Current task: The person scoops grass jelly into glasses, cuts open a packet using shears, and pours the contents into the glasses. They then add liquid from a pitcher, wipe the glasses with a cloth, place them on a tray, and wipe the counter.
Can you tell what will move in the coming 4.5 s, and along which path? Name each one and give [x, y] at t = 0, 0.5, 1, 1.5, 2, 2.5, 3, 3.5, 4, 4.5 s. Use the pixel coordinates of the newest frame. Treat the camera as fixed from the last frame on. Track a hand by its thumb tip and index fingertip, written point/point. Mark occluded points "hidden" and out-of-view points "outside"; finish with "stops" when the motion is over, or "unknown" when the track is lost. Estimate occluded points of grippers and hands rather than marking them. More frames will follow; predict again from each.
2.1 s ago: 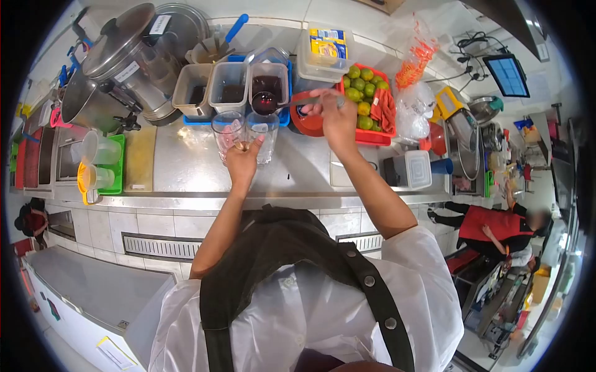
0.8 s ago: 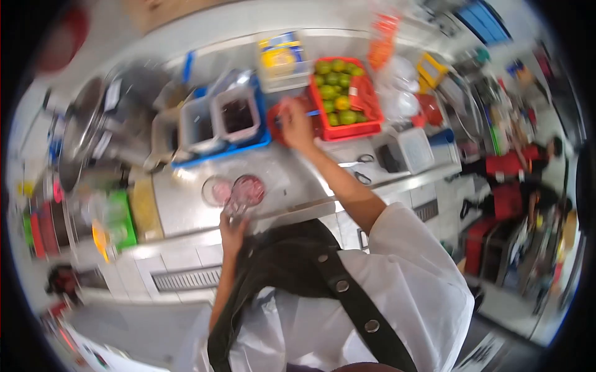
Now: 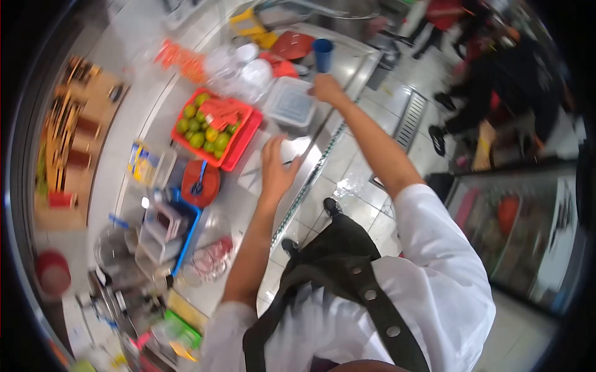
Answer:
plastic tub of grass jelly: [288, 109] [299, 116] [303, 123] [297, 122] [264, 158] [229, 219] stops
translucent plastic lid: [291, 100] [291, 106] [277, 112] [263, 100] [252, 236] [223, 251] [231, 256] [239, 269] [236, 287] [221, 143]
blue plastic scoop: [200, 179] [200, 179] [200, 179] [200, 179] [200, 179] [200, 179] [198, 185] [225, 214] [231, 208] [231, 208]
orange bowl: [200, 182] [200, 182] [200, 182] [200, 182] [200, 182] [200, 182] [200, 182] [200, 182] [202, 193] [263, 110]
left hand: [299, 157]/[284, 135] [315, 123]/[303, 104] [291, 122]/[288, 109] [266, 109]/[264, 101] [249, 246]/[248, 238] [231, 250]/[226, 248] [234, 258]/[234, 257] [245, 279]/[242, 276] [242, 299]/[223, 301] [234, 170]/[234, 143]
right hand: [310, 94]/[317, 87] [310, 105]/[324, 99] [320, 112]/[316, 118] [311, 114]/[307, 107] [283, 147]/[267, 138] [221, 199]/[225, 193] [200, 178]/[199, 176] [210, 200]/[211, 199] [185, 176]/[179, 175] [254, 113]/[250, 114]

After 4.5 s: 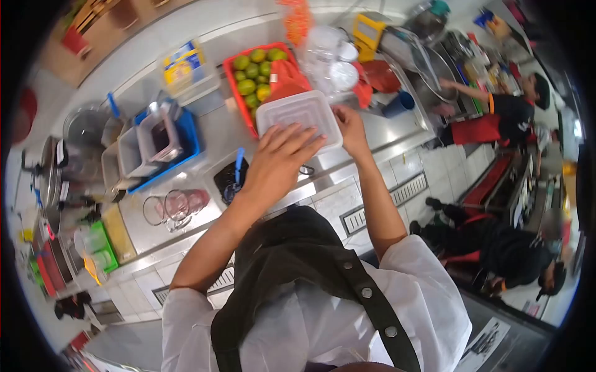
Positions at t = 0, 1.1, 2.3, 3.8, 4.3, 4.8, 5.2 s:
plastic tub of grass jelly: [229, 179] [225, 182] [211, 170] stops
translucent plastic lid: [299, 123] [342, 146] stops
blue plastic scoop: [237, 173] [230, 181] [221, 143] [216, 160] [216, 160] [215, 164] [221, 147]
orange bowl: [337, 117] [344, 132] stops
left hand: [296, 158]/[319, 138] [218, 199]/[217, 204] [178, 245]/[173, 245] [166, 217]/[176, 177] [161, 206]/[161, 189] [169, 215]/[161, 197] [162, 233]/[153, 224]
right hand: [331, 115]/[326, 112] [220, 187]/[222, 181] [213, 133]/[214, 138] [215, 164]/[213, 159] [216, 164]/[213, 159] [206, 167]/[210, 166] [212, 142]/[213, 145]

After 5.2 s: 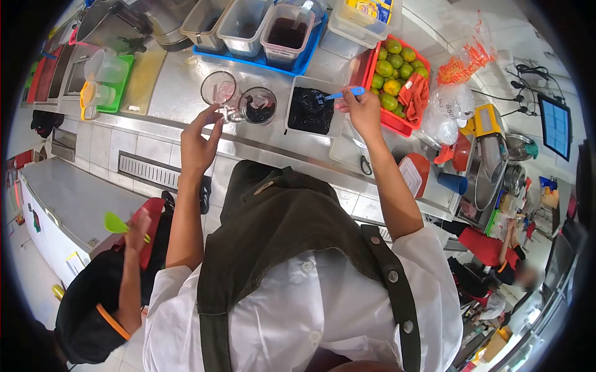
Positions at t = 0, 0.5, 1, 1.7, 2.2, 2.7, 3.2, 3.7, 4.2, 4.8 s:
blue plastic scoop: [335, 96] [272, 111] [330, 108] [332, 98] [276, 65] [242, 95] [306, 122] [320, 108] stops
left hand: [220, 122]/[217, 105] [234, 119]/[232, 103] [261, 128]/[262, 116] [245, 151]/[247, 148] [185, 102]/[188, 90] [196, 88]/[205, 79] [309, 159]/[311, 148] [307, 155]/[309, 142] stops
right hand: [345, 89]/[339, 91] [277, 110]/[271, 100] [334, 116]/[335, 105] [340, 87]/[334, 92] [301, 44]/[293, 51] [258, 108]/[253, 96] [306, 124]/[302, 115] [321, 109]/[320, 104] [318, 108]/[321, 107] [316, 107]/[316, 102]

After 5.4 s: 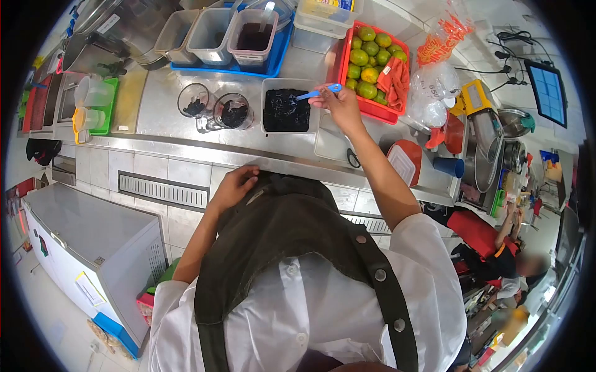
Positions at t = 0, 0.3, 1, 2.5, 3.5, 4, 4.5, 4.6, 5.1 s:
blue plastic scoop: [310, 95] [309, 79] [200, 106] [317, 73] stops
black-handled kitchen shears: [352, 154] [352, 154] [352, 154] [352, 154] [352, 154] [352, 154] [352, 154] [352, 154] [348, 141]
yellow and blue sachet: hidden hidden hidden outside outside [342, 143] [355, 206] [328, 192] [309, 165]
yellow and blue sachet: hidden hidden hidden hidden outside [340, 145] [351, 208] [327, 195] [309, 167]
left hand: [255, 179]/[257, 169] [213, 180]/[214, 175] [173, 106]/[176, 96] [191, 124]/[169, 109] [220, 101]/[215, 81] [340, 142]/[327, 137] [325, 148]/[345, 128] [309, 164]/[330, 162] [304, 180]/[327, 163]
right hand: [323, 87]/[316, 89] [326, 68]/[317, 71] [211, 127]/[196, 120] outside outside [365, 127]/[372, 121] [365, 161]/[355, 167] [328, 166]/[325, 158] [360, 158]/[362, 146]

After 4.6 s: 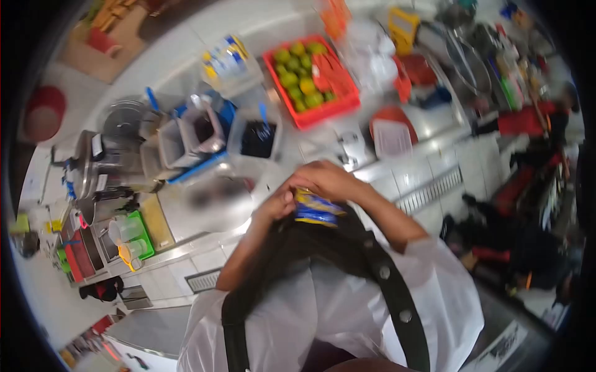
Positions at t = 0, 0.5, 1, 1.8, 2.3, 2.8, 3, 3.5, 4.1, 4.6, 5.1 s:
black-handled kitchen shears: [344, 147] [335, 148] [345, 156] [323, 151] [317, 131] [314, 130] [333, 130] [351, 157] [338, 150] [332, 148] [346, 151]
yellow and blue sachet: [317, 207] [299, 194] [307, 197] [297, 185] [293, 168] [299, 164] [297, 158] [300, 149] [301, 149] [311, 152] [300, 150]
yellow and blue sachet: [317, 210] [300, 195] [308, 198] [297, 188] [293, 170] [300, 166] [297, 160] [300, 151] [301, 150] [310, 154] [300, 152]
left hand: [287, 197]/[312, 181] [301, 208]/[314, 182] [306, 184]/[316, 186] [297, 177]/[299, 177] [297, 167]/[296, 159] [305, 161]/[305, 155] [296, 155]/[297, 149] [302, 147]/[304, 140] [304, 146]/[306, 137] [311, 147]/[313, 141] [302, 148]/[301, 142]
right hand: [294, 191]/[293, 185] [349, 156]/[343, 144] [343, 179]/[341, 163] [313, 171]/[318, 154] [305, 157]/[312, 140] [322, 156]/[317, 135] [336, 168]/[331, 136] [354, 190]/[342, 151] [349, 187]/[336, 152] [343, 182]/[334, 150] [357, 167]/[356, 144]

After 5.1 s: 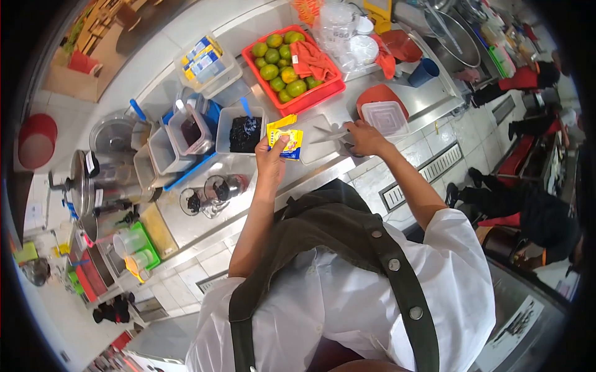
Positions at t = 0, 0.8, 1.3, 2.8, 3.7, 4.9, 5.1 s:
yellow and blue sachet: [285, 139] [225, 171] [209, 186] [204, 194] [206, 197] [213, 193] [215, 194]
yellow and blue sachet: [285, 141] [220, 174] [175, 212] [181, 200] [188, 202] [181, 199] [179, 200]
left hand: [286, 137]/[286, 131] [225, 186]/[222, 183] [174, 215]/[171, 218] [185, 205]/[180, 199] [187, 198]/[184, 203] [184, 195]/[180, 197] [183, 196]/[180, 199]
right hand: [349, 151]/[345, 127] [235, 191]/[223, 160] [209, 186]/[220, 184] [215, 193]/[204, 185] [207, 198]/[214, 194] [212, 187]/[211, 183] [213, 189]/[215, 183]

